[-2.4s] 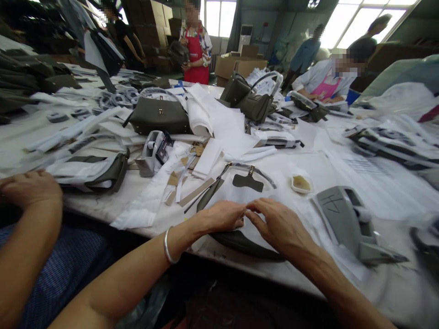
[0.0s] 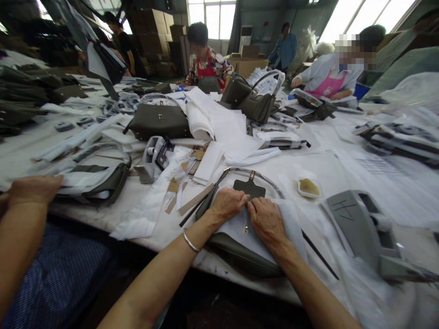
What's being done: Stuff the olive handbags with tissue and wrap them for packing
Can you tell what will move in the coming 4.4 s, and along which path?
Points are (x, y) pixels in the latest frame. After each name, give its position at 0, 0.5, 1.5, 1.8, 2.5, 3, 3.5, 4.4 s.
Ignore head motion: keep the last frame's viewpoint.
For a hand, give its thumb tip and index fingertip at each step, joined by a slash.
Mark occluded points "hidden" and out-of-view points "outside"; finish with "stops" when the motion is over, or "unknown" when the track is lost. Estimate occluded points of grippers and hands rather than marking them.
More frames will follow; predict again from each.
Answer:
right hand: (250, 203)/(252, 210) (249, 203)/(251, 210) (250, 202)/(250, 210) (250, 199)/(246, 199) (256, 192)/(256, 187) (259, 191)/(260, 183) (260, 199)/(257, 191) (257, 195)/(256, 185)

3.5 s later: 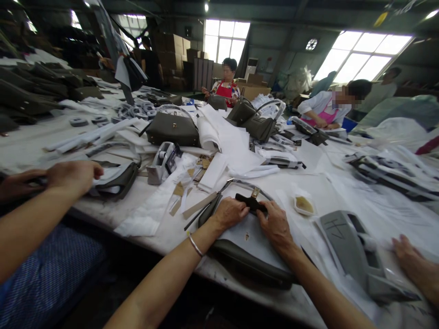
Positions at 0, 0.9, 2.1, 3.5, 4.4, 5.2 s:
left hand: (248, 208)/(242, 211) (247, 209)/(242, 211) (248, 211)/(247, 210) (246, 203)/(238, 207) (249, 208)/(239, 212) (249, 256)/(245, 245)
right hand: (260, 210)/(258, 203) (258, 207)/(257, 197) (259, 206)/(259, 198) (251, 209)/(258, 220) (261, 204)/(269, 193) (260, 214)/(257, 224)

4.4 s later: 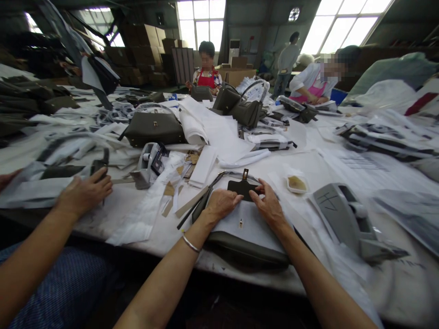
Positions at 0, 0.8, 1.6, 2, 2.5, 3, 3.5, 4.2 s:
left hand: (241, 197)/(233, 202) (244, 243)/(240, 233) (251, 279)/(243, 246) (251, 270)/(245, 239) (253, 265)/(245, 239) (253, 258)/(243, 239) stops
right hand: (252, 191)/(260, 179) (250, 201)/(249, 211) (237, 223)/(237, 216) (237, 222)/(237, 212) (237, 224)/(237, 212) (236, 218)/(237, 211) (240, 224)/(236, 225) (240, 229)/(237, 231)

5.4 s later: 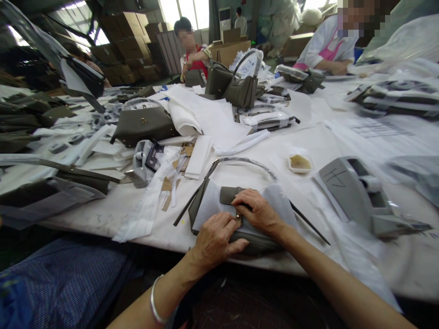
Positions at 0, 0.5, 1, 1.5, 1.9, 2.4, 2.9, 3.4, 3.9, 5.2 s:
olive handbag with gold clasp: (240, 217) (239, 216) (240, 216) (240, 217) (239, 218) (239, 217) (239, 213) (236, 205) (238, 209) (238, 209)
white tissue sheet: (243, 212) (243, 212) (243, 212) (243, 212) (243, 212) (241, 214) (241, 209) (239, 203) (240, 207) (241, 208)
left hand: (248, 241)/(239, 227) (249, 239)/(239, 225) (240, 228)/(237, 224) (237, 228)/(236, 230) (238, 237)/(236, 224) (236, 239)/(238, 216) (230, 221)/(236, 216) (227, 226)/(236, 211) (233, 217)/(229, 201) (227, 233)/(226, 218)
right hand: (237, 205)/(233, 206) (237, 206)/(232, 206) (240, 199)/(234, 189) (247, 202)/(246, 189) (246, 238)/(243, 212) (256, 249)/(248, 215) (258, 228)/(246, 220) (242, 217)/(241, 190) (236, 219)/(236, 197) (237, 224)/(236, 199)

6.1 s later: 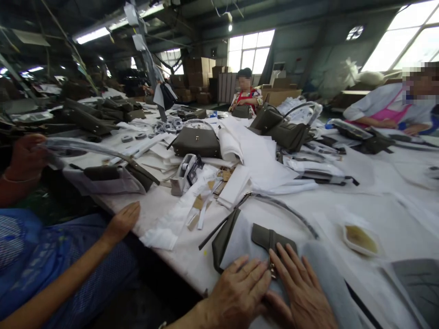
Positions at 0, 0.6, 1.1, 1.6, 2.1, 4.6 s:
rolled white foam strip: (288, 189) (288, 189) (288, 189) (284, 188) (293, 206) (299, 328)
left hand: (269, 307)/(273, 278) (264, 289)/(268, 287) (285, 199)/(284, 197) (278, 190)/(277, 189) (276, 210)/(278, 206) outside
right hand: (267, 288)/(271, 254) (266, 284)/(270, 251) (266, 284)/(271, 249) (261, 283)/(269, 248) (266, 283)/(271, 248) outside

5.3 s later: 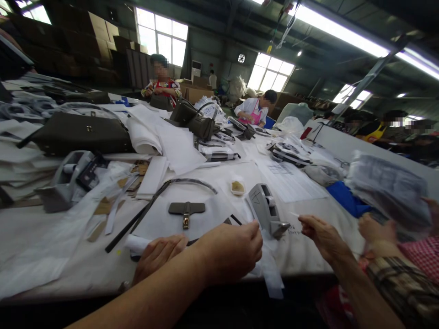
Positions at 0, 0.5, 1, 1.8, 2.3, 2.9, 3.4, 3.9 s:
rolled white foam strip: (193, 255) (195, 258) (188, 267) (171, 289) (200, 260) (192, 270) (194, 258) (186, 257)
piece of clear tape: (294, 215) (293, 243) (228, 207) (167, 222) hidden hidden hidden hidden
left hand: (252, 258)/(252, 249) (257, 280)/(260, 270) unknown
right hand: (296, 218)/(299, 223) (293, 239)/(299, 247) (226, 211)/(240, 218) (163, 219)/(178, 213) (210, 223)/(210, 216) (219, 270)/(207, 260) (209, 259)/(197, 259) (202, 256)/(192, 235)

